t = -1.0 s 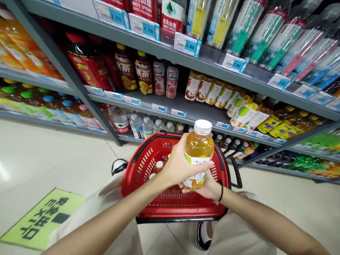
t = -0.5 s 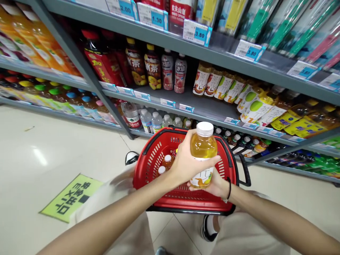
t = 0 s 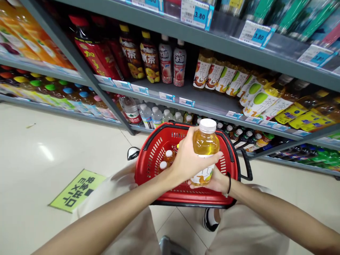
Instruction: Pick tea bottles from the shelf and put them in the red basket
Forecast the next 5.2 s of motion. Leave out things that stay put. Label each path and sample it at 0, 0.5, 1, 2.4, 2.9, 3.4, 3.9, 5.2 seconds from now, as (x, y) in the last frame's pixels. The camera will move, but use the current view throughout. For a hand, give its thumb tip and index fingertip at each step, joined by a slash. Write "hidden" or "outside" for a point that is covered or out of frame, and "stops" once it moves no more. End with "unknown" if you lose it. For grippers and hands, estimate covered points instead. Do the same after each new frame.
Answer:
left hand: (221, 155)/(205, 135) (221, 155)/(206, 135) (221, 155)/(205, 135) (224, 160)/(208, 137) (224, 162)/(208, 138) (223, 163)/(208, 139) (224, 165)/(209, 141) (225, 169)/(212, 140)

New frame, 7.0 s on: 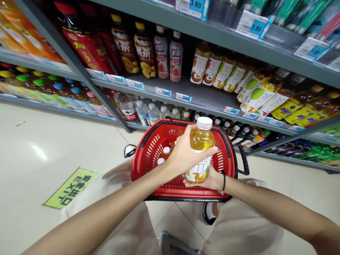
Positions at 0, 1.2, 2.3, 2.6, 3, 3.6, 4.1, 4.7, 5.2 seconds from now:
left hand: (217, 150)/(202, 132) (216, 152)/(204, 131) (211, 150)/(204, 133) (212, 151)/(204, 133) (211, 152)/(204, 134) (206, 148)/(204, 133) (204, 147)/(203, 133) (209, 150)/(204, 134) (213, 150)/(204, 133)

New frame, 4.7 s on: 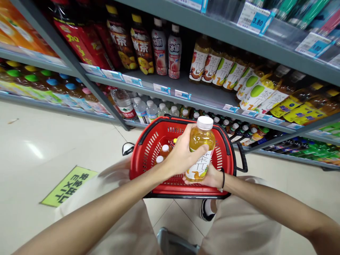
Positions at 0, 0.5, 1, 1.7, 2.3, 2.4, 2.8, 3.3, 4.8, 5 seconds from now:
left hand: (209, 147)/(203, 131) (212, 147)/(203, 131) (212, 144)/(201, 129) (208, 137)/(198, 127) (208, 137)/(197, 126) (207, 136)/(197, 126) (206, 136)/(196, 127) (206, 136)/(196, 127) (217, 160)/(206, 132) (218, 164)/(208, 133)
right hand: (197, 156)/(183, 163) (195, 154)/(182, 162) (194, 155)/(183, 164) (195, 157)/(183, 165) (197, 158)/(182, 168) (196, 158)/(181, 169) (195, 159)/(185, 171) (194, 157)/(184, 173) (193, 153)/(183, 155) (192, 152)/(182, 153)

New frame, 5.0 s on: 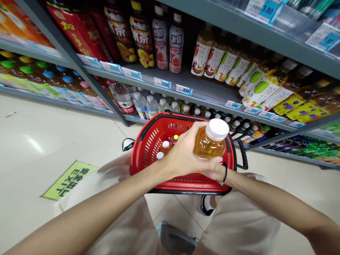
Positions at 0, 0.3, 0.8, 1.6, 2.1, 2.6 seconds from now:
yellow tea bottle with white cap and white-green label: (209, 146) (205, 142) (210, 146) (221, 163) (215, 165) (213, 164)
left hand: (221, 160)/(211, 129) (217, 152)/(208, 125) (208, 151)/(202, 132) (216, 169)/(215, 156) (210, 169)/(210, 159) (208, 170)/(207, 159)
right hand: (193, 148)/(184, 149) (197, 146)/(185, 151) (201, 147)/(202, 152) (231, 151)/(234, 157) (232, 151)/(235, 157) (231, 152)/(231, 156)

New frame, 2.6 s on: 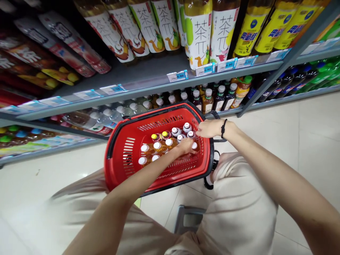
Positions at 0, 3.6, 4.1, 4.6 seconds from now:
left hand: (196, 153)/(193, 143) (135, 143)/(129, 146) (117, 125)/(119, 124) (122, 136)/(117, 132)
right hand: (196, 133)/(202, 135) (173, 152)/(177, 145) (170, 121)/(174, 122) (190, 82)/(197, 73)

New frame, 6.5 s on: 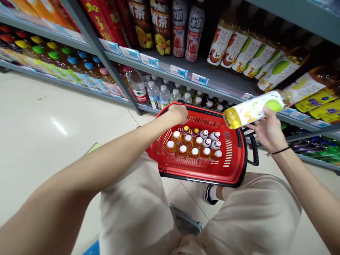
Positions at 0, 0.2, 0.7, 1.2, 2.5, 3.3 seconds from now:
yellow tea bottle with white cap and white-green label: (256, 109) (233, 122) (213, 130) (217, 148) (207, 160) (204, 158)
left hand: (192, 120)/(185, 111) (210, 134)/(217, 120) (218, 142)/(211, 127) (218, 160)/(217, 146) (204, 171)/(207, 158) (193, 147)/(197, 147)
right hand: (262, 110)/(253, 107) (234, 122)/(233, 120) (213, 133)/(217, 127) (218, 151)/(217, 137) (209, 171)/(210, 156) (206, 168)/(208, 164)

